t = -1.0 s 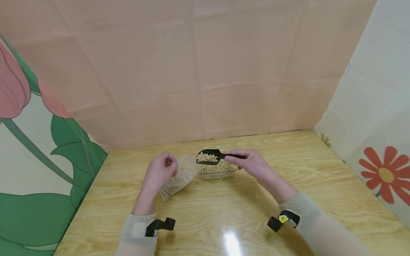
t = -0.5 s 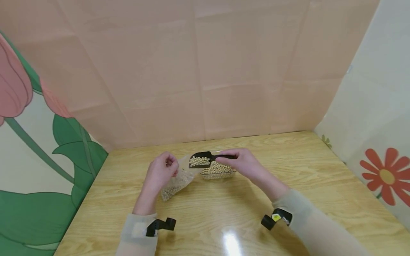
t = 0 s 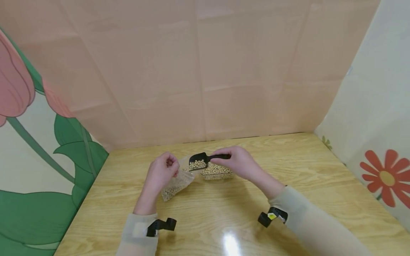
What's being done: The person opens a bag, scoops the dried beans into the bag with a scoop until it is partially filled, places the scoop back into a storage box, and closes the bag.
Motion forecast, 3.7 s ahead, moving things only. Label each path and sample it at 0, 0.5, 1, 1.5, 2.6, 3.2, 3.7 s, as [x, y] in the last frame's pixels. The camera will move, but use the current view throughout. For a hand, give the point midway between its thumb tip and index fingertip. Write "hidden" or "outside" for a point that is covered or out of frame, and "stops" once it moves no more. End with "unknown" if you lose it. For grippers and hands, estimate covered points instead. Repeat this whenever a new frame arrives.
black scoop: [203, 160] [203, 159] [212, 154] [225, 151] [234, 155] [231, 158] [227, 159]
right hand: [218, 159] [218, 158] [228, 153] [241, 150] [247, 154] [241, 156] [240, 157]

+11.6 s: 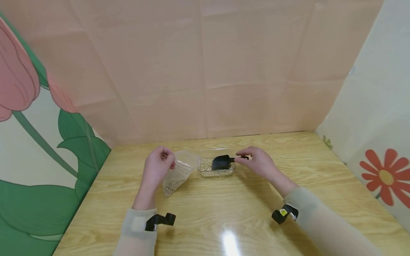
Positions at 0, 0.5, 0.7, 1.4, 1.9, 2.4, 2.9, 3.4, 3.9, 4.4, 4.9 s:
clear plastic zip bag: [180, 172] [181, 171] [181, 171] [180, 172] [183, 169] [187, 171] [193, 172] stops
black scoop: [225, 162] [239, 157] stops
left hand: [179, 157] [180, 155] [180, 155] [183, 154] [183, 147] [185, 145] [192, 146] [187, 151] [187, 153] [188, 154] [190, 157]
right hand: [243, 157] [223, 156] [213, 159] [198, 167] [201, 163] [206, 161] [213, 158] [219, 151] [216, 156] [218, 157] [213, 157]

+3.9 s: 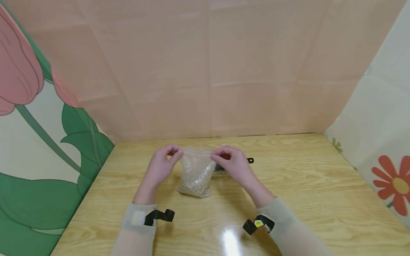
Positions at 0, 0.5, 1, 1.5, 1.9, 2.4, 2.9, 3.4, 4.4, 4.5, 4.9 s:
left hand: [190, 153] [190, 154] [193, 156] [195, 157] [194, 158] [198, 157] [198, 157] [200, 158] [195, 158] [194, 158] [188, 156]
right hand: [219, 157] [221, 157] [217, 158] [214, 157] [213, 158] [208, 158] [206, 158] [204, 158] [211, 160] [211, 160] [216, 159]

